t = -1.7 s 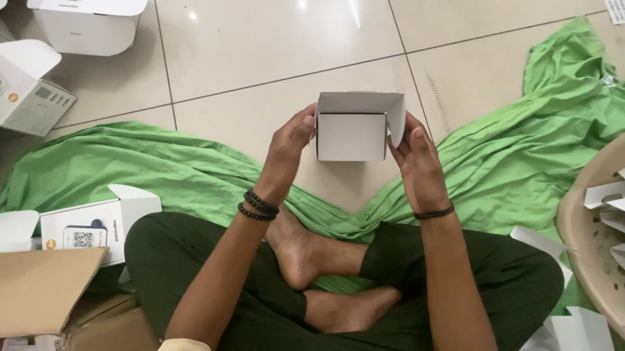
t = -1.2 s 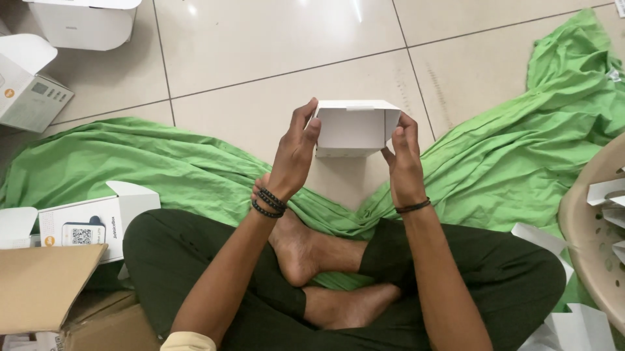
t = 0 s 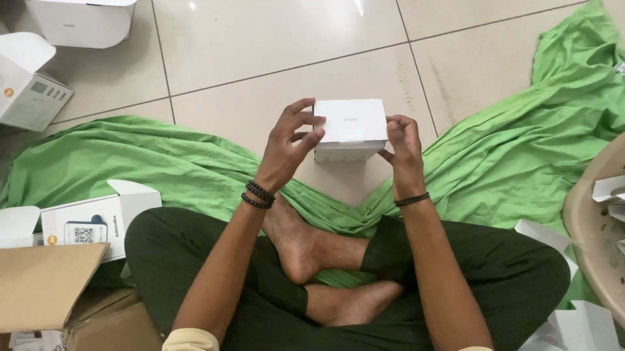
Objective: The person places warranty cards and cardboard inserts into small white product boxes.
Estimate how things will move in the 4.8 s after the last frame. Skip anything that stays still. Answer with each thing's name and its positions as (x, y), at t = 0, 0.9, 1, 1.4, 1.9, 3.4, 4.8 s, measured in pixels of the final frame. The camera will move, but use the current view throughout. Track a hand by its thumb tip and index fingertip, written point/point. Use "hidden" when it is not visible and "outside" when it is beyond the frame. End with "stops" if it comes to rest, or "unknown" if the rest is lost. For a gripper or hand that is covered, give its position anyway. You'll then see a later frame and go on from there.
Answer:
white product box: (350, 129) (333, 117) (278, 32) hidden hidden hidden hidden
white product box: (83, 20) (83, 20) (83, 20) (83, 20) (83, 20) (338, 126) (361, 128)
left hand: (321, 136)/(322, 118) (292, 135)/(292, 124) (287, 134)/(287, 123) (250, 116)/(249, 107) (168, 80)/(161, 70) (309, 76)/(339, 45) outside
right hand: (395, 124)/(388, 119) (344, 151)/(355, 143) (318, 103)/(330, 86) (301, 132)/(299, 115) (303, 139)/(301, 123) (340, 180)/(344, 165) (77, 349)/(27, 338)

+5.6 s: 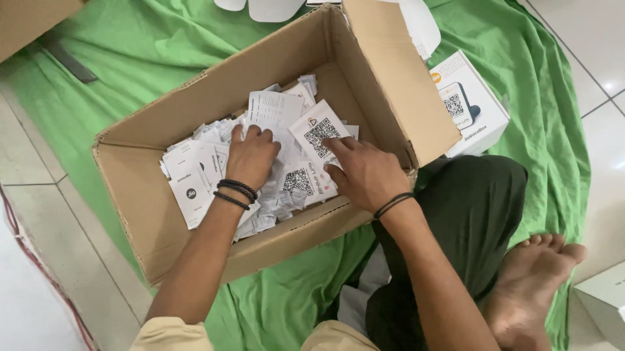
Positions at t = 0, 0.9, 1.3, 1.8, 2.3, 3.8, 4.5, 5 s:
Jio warranty card: hidden (358, 109) (349, 117) (341, 115) (333, 115) (456, 129) outside (587, 277)
Jio warranty card: (269, 119) (263, 136) (294, 122) (288, 160) (288, 160) (288, 160) (288, 160) hidden
small plastic packet with barcode label: hidden hidden hidden hidden (229, 140) (370, 140) (616, 282) (575, 264)
left hand: (271, 156)/(274, 152) (254, 126)/(252, 113) (278, 147)/(282, 144) (224, 136)/(213, 114) (213, 138)/(207, 133) (389, 152)/(379, 143) outside outside
right hand: (329, 168)/(326, 142) (353, 136)/(358, 114) (352, 132)/(343, 122) (342, 133)/(344, 124) (338, 132)/(342, 129) (496, 161)/(500, 145) outside outside

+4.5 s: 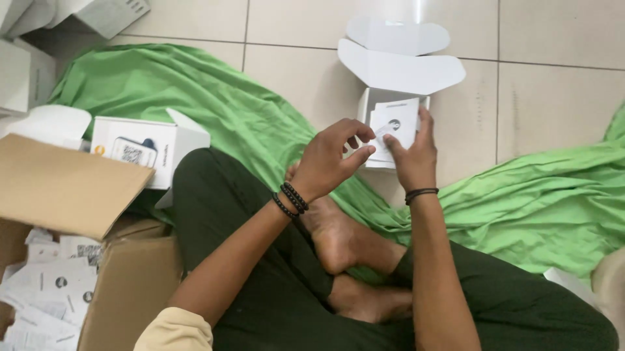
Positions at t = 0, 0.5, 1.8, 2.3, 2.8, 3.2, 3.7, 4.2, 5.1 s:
Jio warranty card: (395, 127) (376, 145) (376, 145) hidden hidden hidden hidden hidden hidden
small plastic packet with barcode label: (381, 135) (363, 145) (363, 145) hidden hidden hidden hidden hidden hidden
slotted white cardboard insert: hidden hidden (612, 226) (409, 143) (421, 152) (381, 144) (376, 149) (392, 144) (392, 144)
left hand: (372, 149)/(369, 135) (494, 191)/(495, 179) (544, 216)/(544, 199) (383, 142)/(384, 131) (399, 158)/(388, 138) (372, 125)/(374, 114) (367, 119)/(369, 120) (513, 234)/(512, 225) outside
right hand: (388, 138)/(422, 108) (497, 199)/(510, 180) (580, 245)/(606, 238) (430, 188)/(436, 164) (387, 180)/(402, 165) (366, 190)/(367, 177) (361, 197)/(360, 178) (502, 262)/(522, 252) outside

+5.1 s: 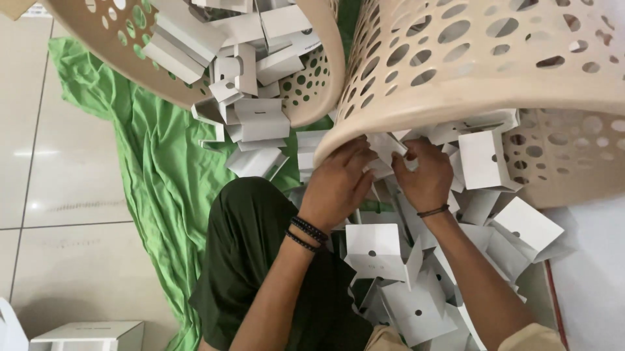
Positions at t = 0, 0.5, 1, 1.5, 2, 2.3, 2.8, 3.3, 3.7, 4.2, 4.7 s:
white product box: (88, 337) (88, 337) (88, 337) (88, 337) (88, 337) (88, 337) (88, 337) (88, 337) (88, 337) outside outside
white cardboard insert with round holes: (393, 148) (277, 289) outside outside outside outside outside outside outside outside hidden
left hand: (371, 177)/(375, 155) (241, 217)/(261, 195) outside outside outside outside outside outside outside outside outside
right hand: (395, 157)/(404, 148) (346, 298)/(341, 288) outside (59, 345)/outside (41, 350)/(39, 350) outside/(44, 343) outside (107, 338)/(37, 338) (42, 326)/(45, 299) outside (48, 294)/(37, 316)

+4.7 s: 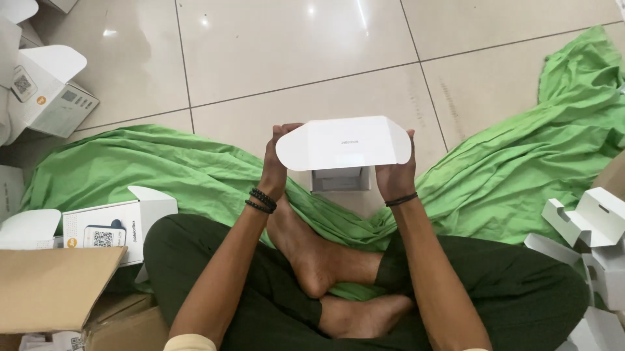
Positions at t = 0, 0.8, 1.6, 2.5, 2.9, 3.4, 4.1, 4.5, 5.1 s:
white product box: (342, 156) (346, 158) (348, 150) (359, 142) (364, 140) (358, 137) (322, 114) (331, 126) hidden
left hand: (275, 126)/(306, 127) (310, 152)/(319, 138) (302, 146)/(308, 126) (318, 144)/(323, 111) (329, 144)/(325, 107) (339, 151)/(324, 122) (310, 177)/(316, 151) (302, 166)/(298, 147) (299, 161)/(292, 145)
right hand: (414, 133)/(384, 122) (406, 155)/(377, 138) (398, 155)/(389, 138) (405, 143)/(410, 119) (406, 141)/(413, 115) (379, 152)/(388, 136) (350, 172)/(359, 145) (344, 170)/(357, 160) (307, 142)/(304, 118)

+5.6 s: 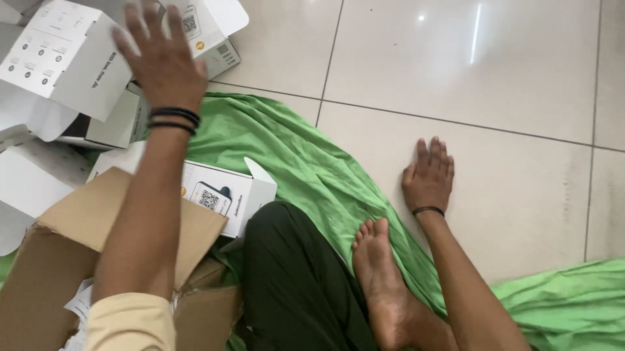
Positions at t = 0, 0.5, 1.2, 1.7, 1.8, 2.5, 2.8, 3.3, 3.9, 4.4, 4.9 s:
white product box: (68, 60) (112, 57) (495, 248) (493, 241) (495, 237) (480, 234) (463, 213) (466, 199) stops
Jio warranty card: hidden (136, 315) hidden hidden hidden hidden hidden hidden hidden (165, 300) (131, 304)
left hand: (196, 61)/(168, 18) (173, 78)/(151, 25) (453, 217)/(448, 184) (460, 228)/(454, 206) (471, 245)/(470, 217) (455, 285)/(439, 262) (474, 284)/(467, 248) (453, 254)/(476, 245) (188, 299)/(184, 282) (171, 310)/(143, 291) (148, 304)/(141, 295)
right hand: (411, 165)/(423, 139) (409, 167)/(421, 148) (501, 235)/(542, 202) (498, 236)/(556, 209) (483, 256)/(555, 217) outside (495, 233)/(516, 208) (492, 234)/(524, 211) (269, 270)/(259, 255) (159, 307)/(138, 299) (147, 315)/(120, 290)

